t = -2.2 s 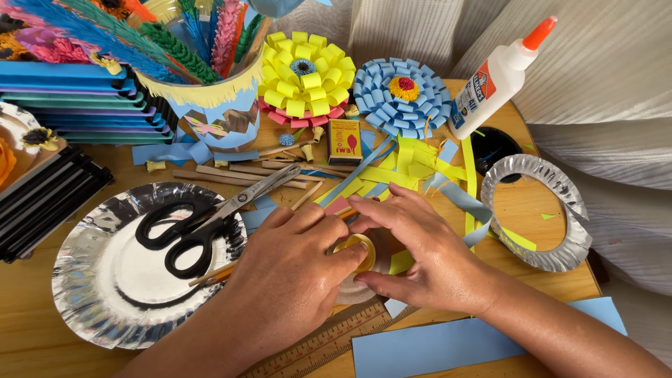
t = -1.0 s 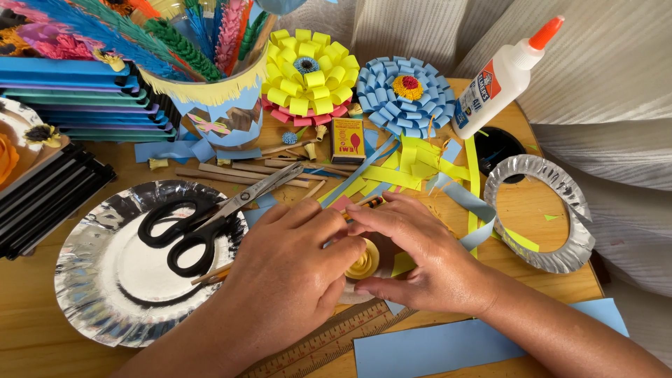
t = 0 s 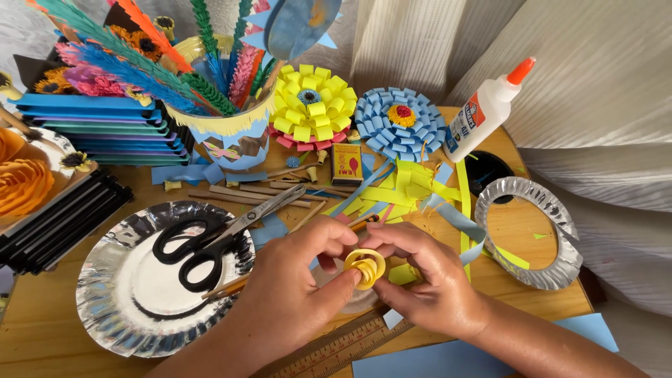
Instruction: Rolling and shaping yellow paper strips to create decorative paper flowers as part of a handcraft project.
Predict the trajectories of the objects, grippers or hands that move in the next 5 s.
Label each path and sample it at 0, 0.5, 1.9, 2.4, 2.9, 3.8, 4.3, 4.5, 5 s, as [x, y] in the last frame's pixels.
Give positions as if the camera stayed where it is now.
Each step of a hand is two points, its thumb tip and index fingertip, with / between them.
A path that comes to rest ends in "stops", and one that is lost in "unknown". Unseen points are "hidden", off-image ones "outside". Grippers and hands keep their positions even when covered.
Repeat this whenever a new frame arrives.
yellow rolled paper spiral: [364, 268] [365, 278] [365, 259] [368, 251] [367, 259] [359, 264] [357, 258] [356, 260] [363, 259]
left hand: [354, 276]/[356, 242] [360, 275]/[364, 235] [351, 260]/[353, 260] [346, 253]/[347, 255] [353, 266]/[356, 216] [351, 264]/[374, 222] [355, 265]/[354, 208] [354, 270]/[348, 201] [353, 273]/[360, 248]
right hand: [371, 277]/[372, 229] [373, 301]/[385, 201] [371, 274]/[367, 229] [374, 263]/[368, 225] [371, 270]/[383, 247] [367, 280]/[375, 228] [369, 277]/[389, 195] [368, 276]/[397, 194] [369, 274]/[373, 249]

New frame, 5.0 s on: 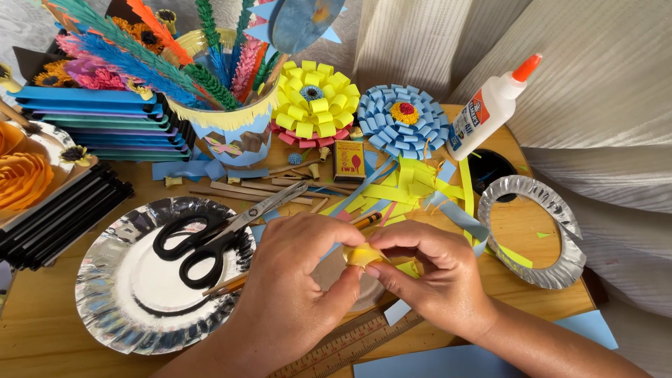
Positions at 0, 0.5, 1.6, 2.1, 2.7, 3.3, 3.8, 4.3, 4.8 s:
yellow rolled paper spiral: [364, 256] [367, 261] [382, 259] [369, 264] [369, 278] [369, 276] [373, 276] [369, 278] [362, 276]
left hand: [354, 270]/[361, 244] [352, 273]/[363, 253] [367, 266]/[363, 267] [351, 265]/[374, 254] [345, 264]/[334, 271] [343, 266]/[357, 253] [350, 253]/[354, 264] [349, 264]/[377, 254] [321, 247]/[337, 237]
right hand: [370, 271]/[374, 246] [372, 271]/[377, 255] [373, 257]/[373, 247] [377, 258]/[373, 250] [369, 267]/[383, 269] [376, 264]/[388, 265] [357, 299]/[359, 257] [377, 257]/[368, 251] [381, 260]/[388, 266]

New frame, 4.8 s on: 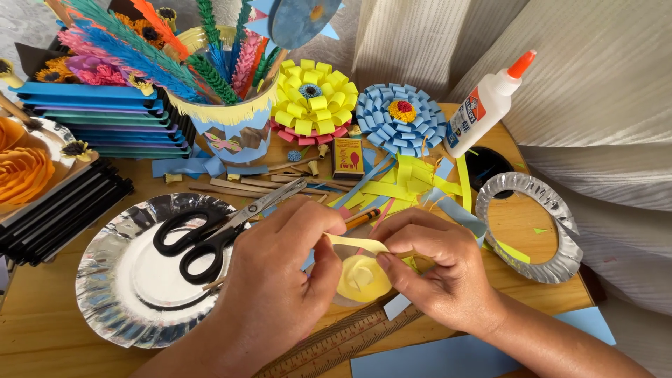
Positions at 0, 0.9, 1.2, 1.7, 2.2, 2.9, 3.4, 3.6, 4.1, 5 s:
yellow rolled paper spiral: [361, 271] [379, 304] [379, 288] [360, 271] [360, 263] [368, 291] [368, 286] [367, 291] [360, 282] [353, 278]
left hand: [320, 243]/[336, 233] [383, 281]/[411, 251] [355, 271]/[397, 226] [332, 257]/[349, 247] [327, 239]/[343, 226] [370, 263]/[372, 265] [326, 256]/[354, 251] [325, 253]/[355, 249] [313, 242]/[343, 230] [329, 232]/[342, 227]
right hand: [380, 256]/[387, 262] [383, 268]/[360, 245] [373, 267]/[375, 258] [375, 267]/[374, 258] [383, 254]/[383, 248] [365, 280]/[368, 249] [379, 259]/[374, 263] [384, 262]/[356, 260] [390, 256]/[367, 252] [388, 252]/[354, 247]

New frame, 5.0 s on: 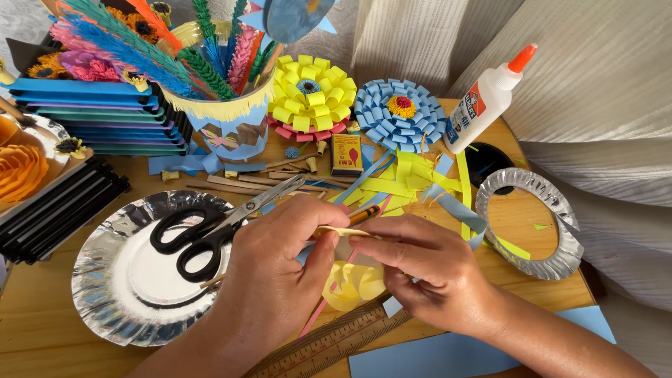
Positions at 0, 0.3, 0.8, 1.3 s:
yellow rolled paper spiral: [354, 277] [354, 269] [364, 265] [370, 274]
left hand: [329, 230]/[342, 225] [317, 226]/[334, 219] [322, 250]/[361, 245] [345, 247]/[345, 263]
right hand: [389, 251]/[354, 246] [399, 246]/[365, 236] [407, 240]/[375, 226] [404, 241]/[375, 234]

